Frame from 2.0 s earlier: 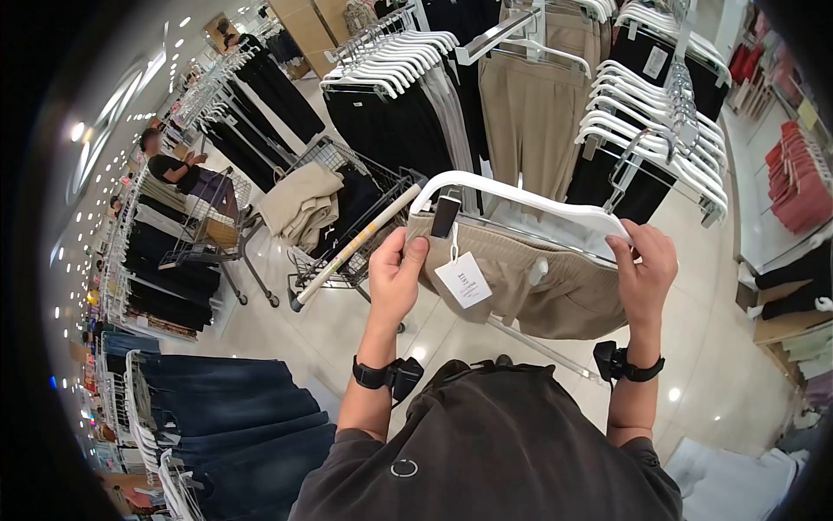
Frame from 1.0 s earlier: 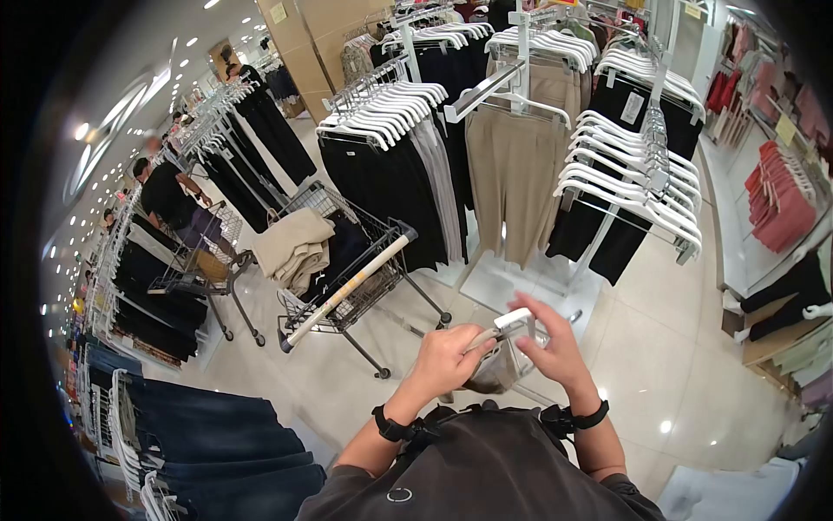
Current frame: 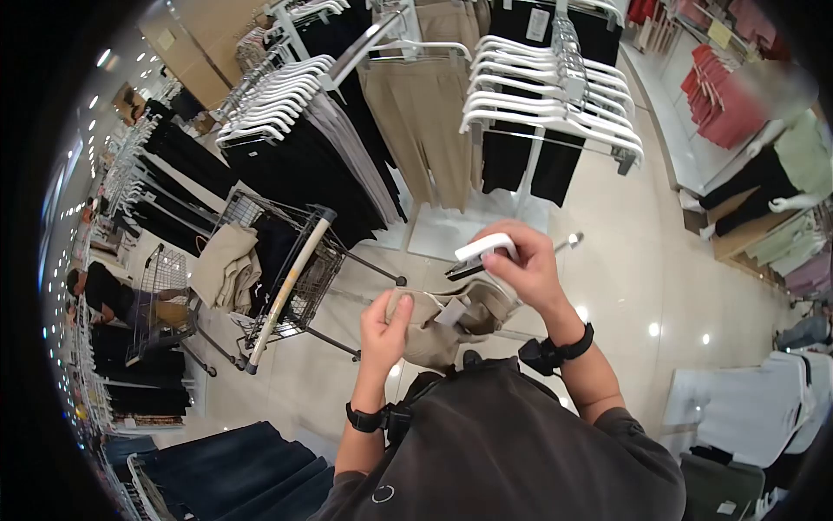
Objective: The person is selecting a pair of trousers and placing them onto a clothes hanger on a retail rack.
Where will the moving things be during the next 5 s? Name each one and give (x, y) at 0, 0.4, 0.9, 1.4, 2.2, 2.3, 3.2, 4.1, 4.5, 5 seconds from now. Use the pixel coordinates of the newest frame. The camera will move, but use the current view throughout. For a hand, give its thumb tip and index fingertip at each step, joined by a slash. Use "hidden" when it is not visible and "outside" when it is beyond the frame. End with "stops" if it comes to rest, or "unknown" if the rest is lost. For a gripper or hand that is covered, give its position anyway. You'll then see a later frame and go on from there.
beige trousers: (449, 326) (476, 272) (466, 334) (459, 339) (442, 340) (438, 340) (407, 398) (383, 372) (359, 380) (356, 389)
white clip hanger: (487, 247) (422, 301) (444, 264) (438, 265) (432, 263) (432, 260) (470, 339) (530, 263) (570, 143) (544, 129)
left hand: (409, 297)/(414, 292) (459, 304)/(452, 298) (446, 294)/(448, 296) (430, 293)/(438, 298) (406, 285)/(422, 285) (400, 284)/(417, 286) (461, 361)/(460, 355) (368, 344)/(368, 335) (349, 348)/(349, 342) (331, 358)/(331, 354)
right hand: (483, 263)/(479, 246) (409, 336)/(398, 300) (505, 275)/(498, 266) (498, 293)/(483, 292) (533, 289)/(526, 283) (533, 286)/(525, 280) (459, 314)/(464, 341) (571, 294)/(581, 295) (627, 201)/(627, 209) (592, 157)/(597, 168)

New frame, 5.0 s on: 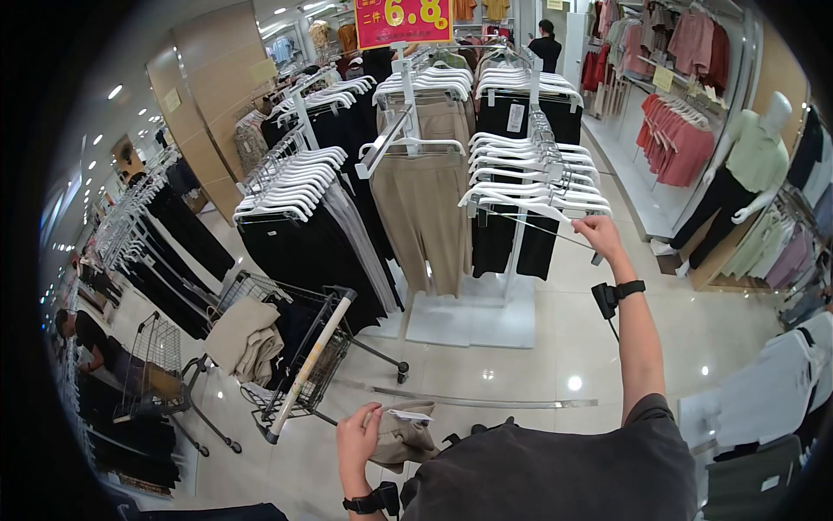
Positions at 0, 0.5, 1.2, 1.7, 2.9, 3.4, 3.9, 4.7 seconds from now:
beige trousers: (404, 439) (400, 436) (403, 432) (393, 429) (388, 378) (393, 370) (398, 377) (413, 353)
left hand: (379, 411)/(377, 409) (375, 406)/(373, 405) (380, 403)/(377, 401) (390, 409)/(392, 394) (294, 394)/(296, 392) (296, 389)/(300, 389) (298, 387)/(302, 388) (423, 369)/(414, 357)
right hand: (574, 223)/(579, 231) (565, 210)/(569, 219) (572, 210)/(579, 200) (432, 399)/(422, 365) (461, 298)/(463, 300) (473, 289)/(476, 289) (475, 287)/(478, 288) (427, 352)/(429, 342)

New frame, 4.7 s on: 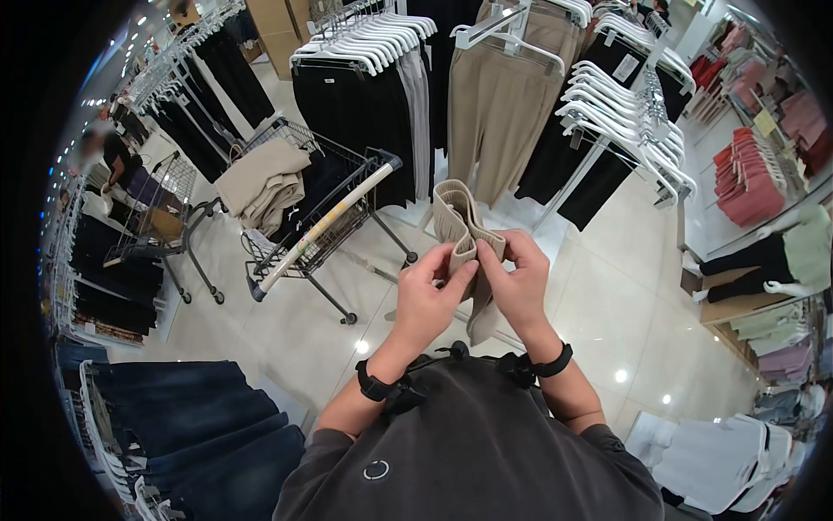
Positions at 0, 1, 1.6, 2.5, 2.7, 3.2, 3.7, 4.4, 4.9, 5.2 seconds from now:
beige trousers: (465, 241) (463, 248) (479, 302) (490, 303) (489, 312) (499, 300) (494, 307) (492, 293) (502, 301) (505, 295)
left hand: (471, 262)/(463, 246) (458, 276)/(452, 256) (459, 304)/(465, 287) (471, 306)/(480, 288) (475, 311)/(485, 293) (475, 310)/(485, 291) (478, 311)/(489, 293) (456, 292)/(465, 275) (473, 303)/(467, 272) (467, 291)/(457, 276)
right hand: (481, 245)/(487, 235) (477, 313)/(467, 272) (513, 268)/(516, 266) (514, 308)/(519, 302) (504, 317)/(511, 316) (521, 300)/(530, 291) (509, 310)/(519, 308) (532, 290)/(522, 272) (549, 271)/(533, 261) (569, 267)/(553, 258)

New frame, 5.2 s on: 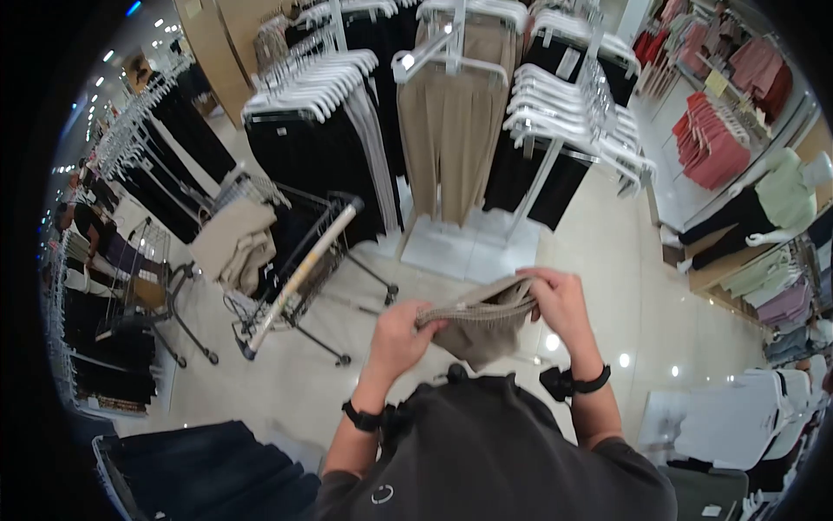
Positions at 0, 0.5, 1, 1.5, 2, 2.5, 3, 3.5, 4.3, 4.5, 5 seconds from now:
beige trousers: (479, 320) (479, 327) (476, 330) (455, 342) (454, 341) (434, 341) (383, 351) (385, 340) (396, 402) (391, 410) (363, 432)
left hand: (442, 323)/(429, 311) (449, 333)/(435, 322) (441, 338)/(433, 325) (428, 341)/(418, 329) (457, 349)/(450, 330) (421, 346)/(407, 336) (379, 354)/(369, 341) (333, 354)/(325, 341) (251, 444)/(234, 410) (219, 466)/(198, 444) (143, 392)/(122, 342)
right hand: (536, 282)/(520, 276) (540, 303)/(518, 295) (519, 331)/(511, 288) (488, 341)/(487, 329) (471, 346)/(474, 337) (480, 313)/(479, 312) (429, 346)/(429, 340) (470, 292)/(464, 295) (527, 419)/(529, 419) (522, 427)/(526, 427) (465, 423)/(445, 416)

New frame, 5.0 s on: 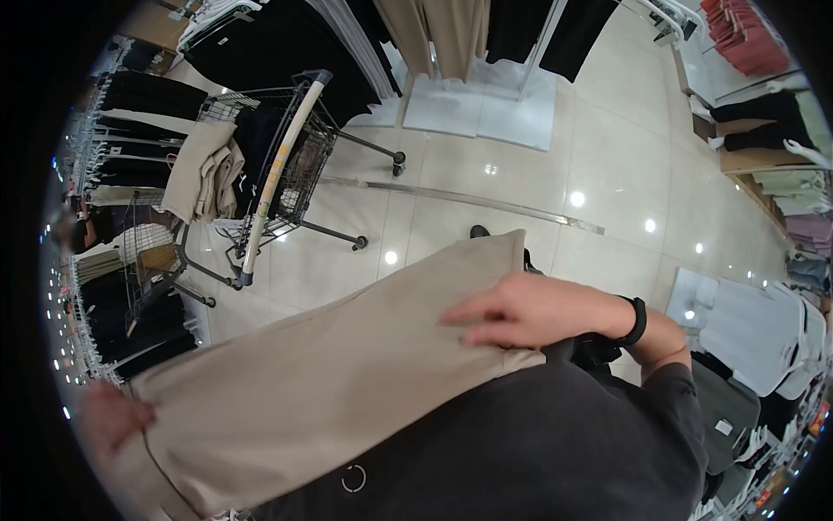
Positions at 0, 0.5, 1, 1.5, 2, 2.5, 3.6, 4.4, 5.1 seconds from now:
beige trousers: (332, 384) (466, 291) (506, 325) (488, 302) (431, 231) (401, 178) (461, 231) (433, 220) (465, 190)
left hand: (119, 415)/(86, 379) (472, 218)/(465, 191) (523, 289)/(519, 287) (494, 256)/(490, 259) (387, 177)/(389, 164) (356, 205)/(338, 179) (387, 227)/(379, 214) (438, 213)/(402, 187) (463, 206)/(439, 165)
right hand: (476, 340)/(450, 328) (513, 379)/(488, 368) (550, 381)/(527, 357) (560, 345)/(535, 341) (545, 254)/(537, 244) (494, 163)/(483, 165) (539, 211)/(530, 204) (454, 196)/(441, 154) (487, 145)/(472, 134)

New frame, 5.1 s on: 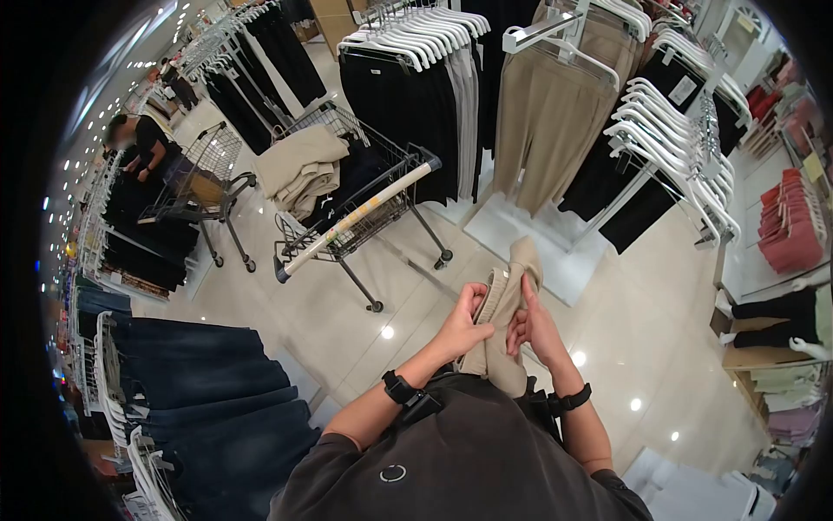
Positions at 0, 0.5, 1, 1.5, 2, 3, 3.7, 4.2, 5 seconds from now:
beige trousers: (502, 319) (510, 295) (472, 224) (374, 144) (236, 77) (321, 130) (329, 117) stops
left hand: (492, 328)/(490, 291) (478, 294)/(485, 257) (443, 207)/(455, 210) (358, 153)/(359, 129) (232, 119)/(229, 84) (314, 142)/(302, 109) (401, 110)/(399, 96) (426, 110)/(423, 99) (428, 113)/(428, 101)
right hand: (531, 293)/(523, 278) (553, 279)/(533, 272) (515, 187)/(520, 187) (467, 126)/(475, 119) (455, 145)/(457, 142) (496, 152)/(498, 151) (573, 117)/(584, 115) (572, 48)/(568, 47) (555, 52)/(553, 49)

